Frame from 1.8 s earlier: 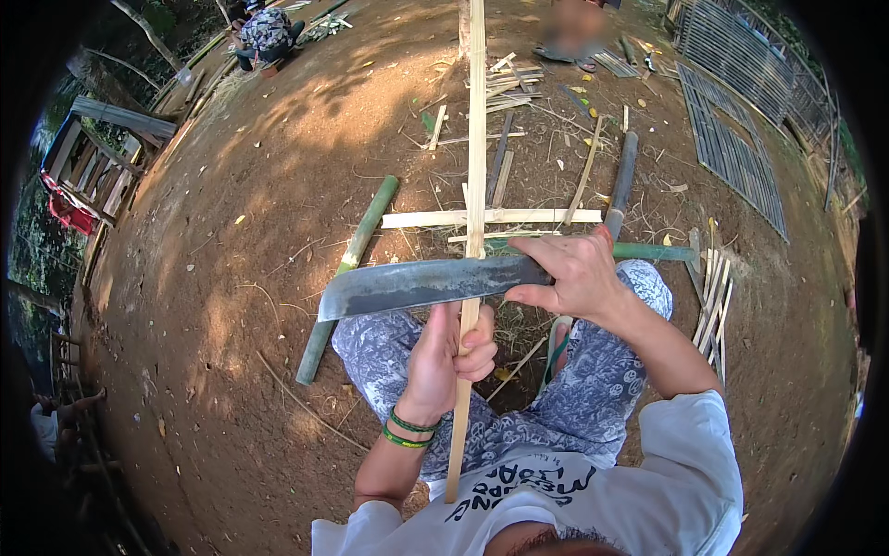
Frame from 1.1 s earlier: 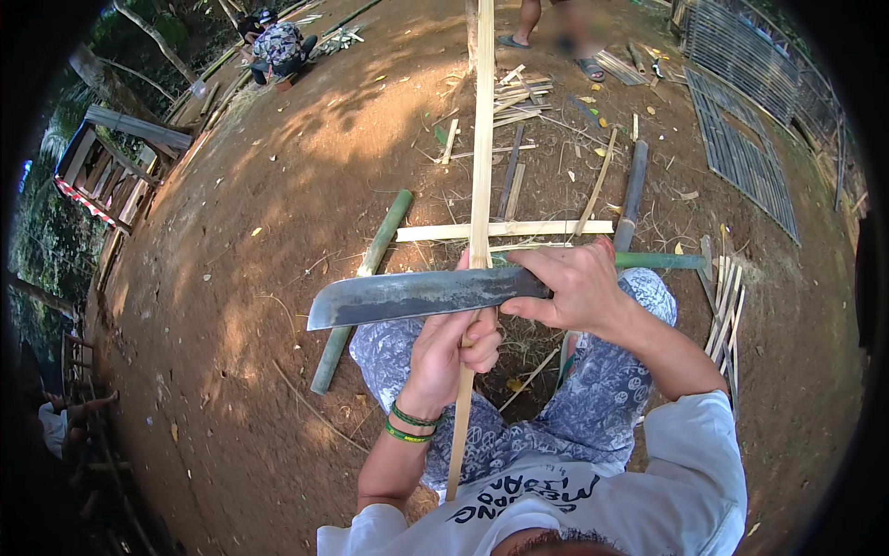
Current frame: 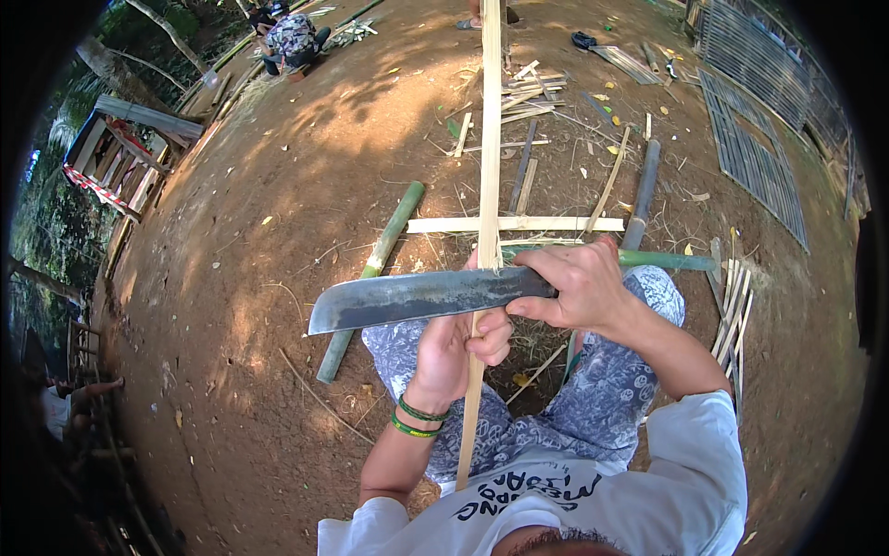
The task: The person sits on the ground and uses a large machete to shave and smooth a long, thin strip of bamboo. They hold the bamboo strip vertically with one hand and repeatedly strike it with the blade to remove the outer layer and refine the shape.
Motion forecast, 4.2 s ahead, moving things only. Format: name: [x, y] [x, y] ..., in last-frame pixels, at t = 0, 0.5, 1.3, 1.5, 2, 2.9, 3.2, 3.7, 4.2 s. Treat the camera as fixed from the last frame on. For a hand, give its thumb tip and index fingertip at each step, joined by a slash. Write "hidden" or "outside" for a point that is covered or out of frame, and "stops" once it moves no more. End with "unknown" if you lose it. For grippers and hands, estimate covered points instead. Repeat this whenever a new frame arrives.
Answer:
machete: [442, 292] [557, 99] [470, 249] [553, 94] [452, 299] [589, 64] [479, 168] [571, 105] [415, 216]
long pale bamboo strip: [489, 229] [475, 239] [481, 213] [489, 237] [500, 235] [494, 262] [488, 263] [478, 267] [335, 327]
left hand: [453, 286]/[481, 248] [455, 321]/[483, 277] [469, 314]/[484, 274] [467, 343]/[480, 295] [473, 312]/[489, 263] [467, 375]/[476, 328] [469, 328]/[481, 286] [467, 332]/[472, 290] [318, 303]/[345, 287]
right hand: [507, 312]/[527, 264] [601, 167]/[606, 177] [540, 252]/[566, 227] [598, 159]/[608, 174] [517, 315]/[548, 275] [616, 121]/[629, 143] [516, 263]/[528, 248] [550, 179]/[559, 200] [487, 283]/[499, 274]

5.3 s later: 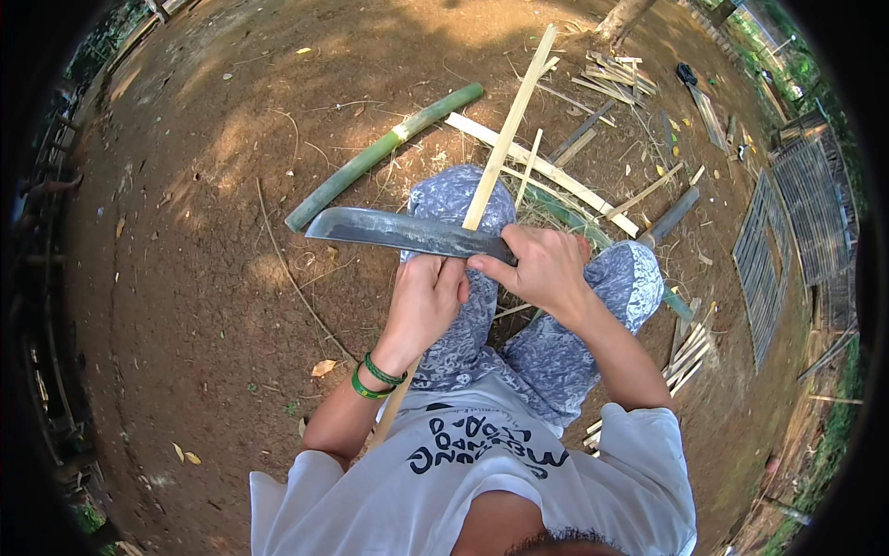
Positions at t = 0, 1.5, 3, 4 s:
machete: [420, 235] [447, 227] [489, 149] [426, 240]
left hand: [455, 259]/[460, 289] [454, 293]/[460, 309] [448, 302]/[453, 317] [460, 256]/[463, 291]
right hand: [471, 265]/[517, 255] [495, 253]/[539, 242] [529, 188]/[565, 199] [478, 271]/[518, 260]

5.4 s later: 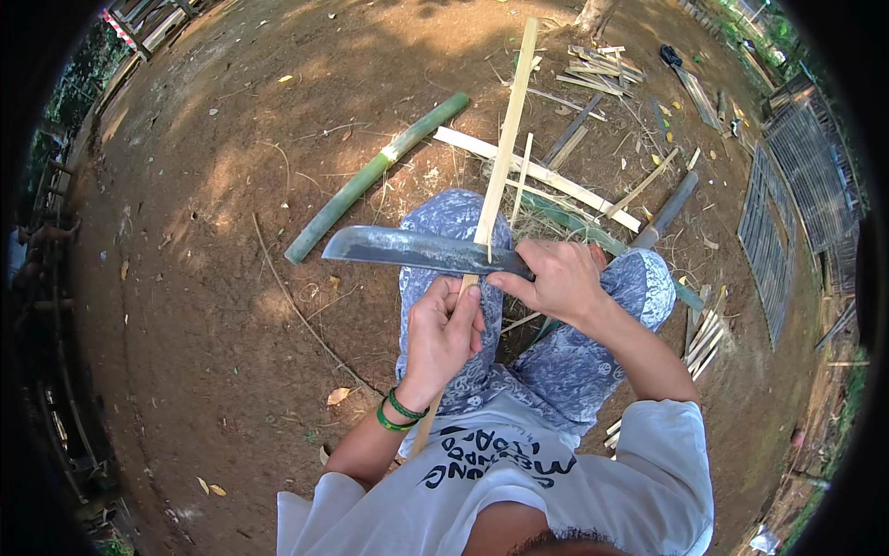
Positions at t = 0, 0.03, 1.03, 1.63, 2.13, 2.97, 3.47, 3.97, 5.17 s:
machete: [433, 252] [433, 267] [431, 267] [462, 201] [443, 232] [455, 205] [442, 259] [424, 288] [475, 162]
long pale bamboo strip: [483, 234] [482, 240] [477, 235] [468, 250] [463, 266] [464, 270] [459, 279] [476, 260] [477, 268]
left hand: [476, 290]/[478, 305] [475, 291]/[477, 307] [468, 292]/[468, 313] [462, 296]/[460, 312] [453, 321]/[449, 336] [450, 331]/[446, 342] [451, 333]/[449, 345] [466, 318]/[461, 328] [457, 346]/[452, 354]
right hand: [489, 283]/[530, 267] [490, 281]/[531, 265] [491, 279]/[534, 262] [518, 223]/[555, 222] [495, 270]/[537, 253] [505, 245]/[547, 237] [501, 275]/[544, 258] [480, 313]/[523, 289] [504, 246]/[530, 204]

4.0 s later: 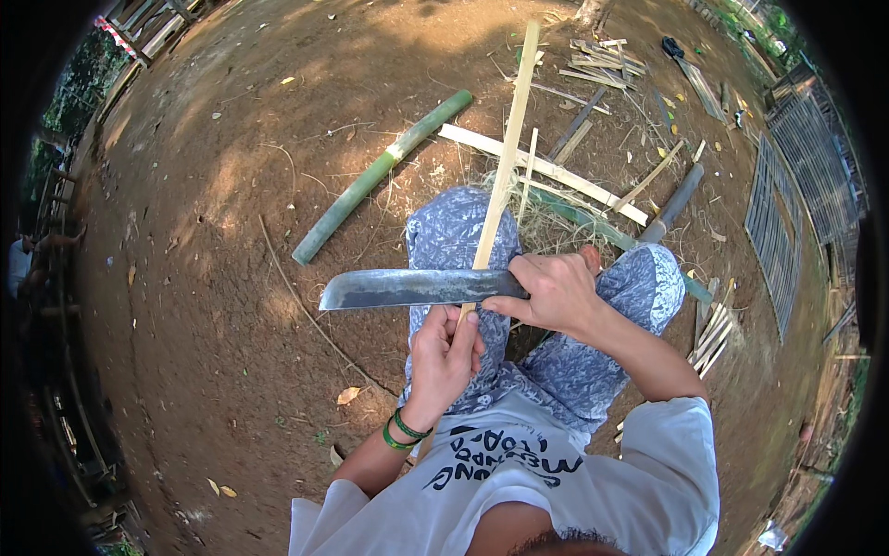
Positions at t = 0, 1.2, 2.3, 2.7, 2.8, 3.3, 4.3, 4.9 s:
machete: [431, 286] [478, 158] [588, 83] [547, 85] [549, 86] [723, 82] [625, 189] [713, 174]
long pale bamboo strip: [482, 257] [482, 264] [575, 230] [591, 212] [600, 209] [413, 206] hidden [373, 325]
dark brown weathered bamboo strip: [647, 177] [647, 177] [647, 177] [647, 177] [647, 177] [647, 177] [656, 172] [696, 152]
left hand: [473, 316]/[469, 326] [465, 343]/[460, 352] [502, 309]/[492, 321] [510, 290]/[499, 303] [516, 285]/[504, 299] [391, 288]/[388, 297] [317, 283]/[306, 288] [468, 115]/[467, 112]
right hand: [488, 310]/[530, 285] [511, 242]/[535, 200] [569, 164]/[578, 192] [579, 156]/[588, 177] [583, 160]/[594, 174] [704, 110]/[708, 127] [611, 207]/[627, 215] [694, 196]/[687, 193]

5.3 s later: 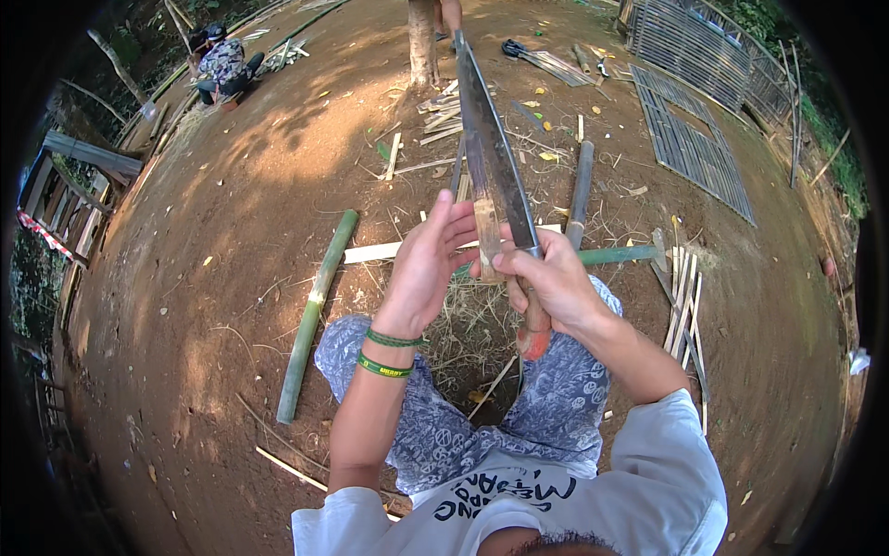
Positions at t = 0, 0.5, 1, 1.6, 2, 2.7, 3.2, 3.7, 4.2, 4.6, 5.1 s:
machete: [503, 167] [493, 345] [485, 349] [408, 338] [362, 437] [365, 440] [449, 435] [433, 412] [333, 397] [315, 404] [346, 376]
dark brown weathered bamboo strip: [481, 188] [416, 356] [395, 381] [409, 386] [416, 394] [423, 385] [465, 404] [465, 404] [379, 393] [362, 400] [369, 400]
left hand: [455, 214]/[466, 216] [419, 379]/[421, 380] [375, 400]/[395, 383] [419, 435]/[406, 376] [432, 436]/[397, 409] [441, 437]/[412, 410] [466, 419]/[414, 293] [423, 382]/[381, 285] [356, 434]/[355, 437] [330, 433]/[333, 442] [348, 441]/[351, 450]
right hand: [500, 253]/[493, 246] [489, 386]/[492, 372] [485, 377]/[481, 392] [489, 441]/[479, 437] [487, 490]/[483, 454] [487, 474]/[499, 452] [483, 454]/[499, 452] [463, 432]/[481, 440] [417, 431]/[422, 417] [398, 427]/[402, 410] [409, 412]/[430, 418]

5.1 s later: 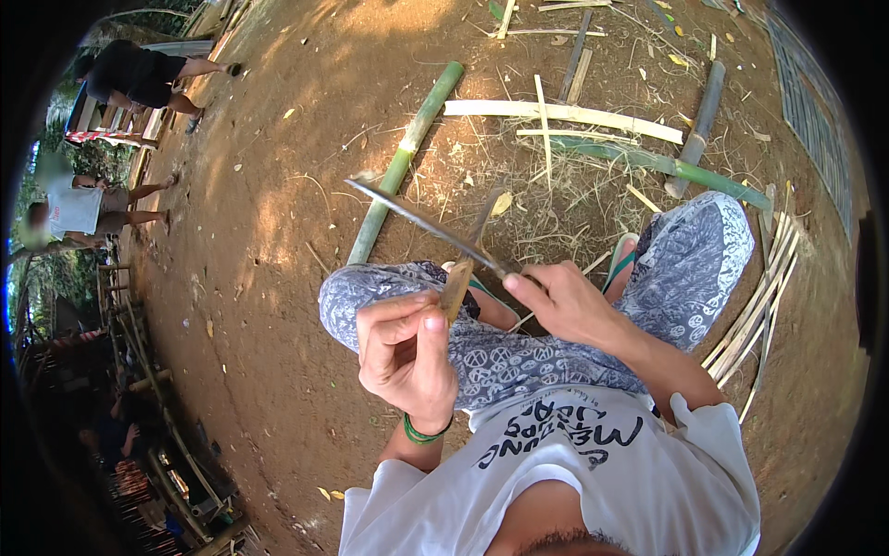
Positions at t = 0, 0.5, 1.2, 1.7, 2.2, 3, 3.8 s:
machete: [438, 231] [428, 230] [437, 249] [491, 198] [460, 222] [497, 184] [503, 186]
dark brown weathered bamboo strip: [465, 264] [449, 267] [441, 249] [448, 245] [434, 239] [419, 224] [417, 223]
left hand: [429, 313]/[430, 324] [406, 323]/[409, 329] [384, 333]/[395, 328] [390, 342]/[398, 335] [352, 334]/[373, 331] [317, 304]/[332, 299] [310, 304]/[326, 296]
right hand: [504, 288]/[522, 298] [506, 258]/[527, 279] [499, 270]/[510, 277] [517, 227]/[531, 251] [508, 233]/[521, 252] [523, 206]/[535, 230] [529, 209]/[543, 232]

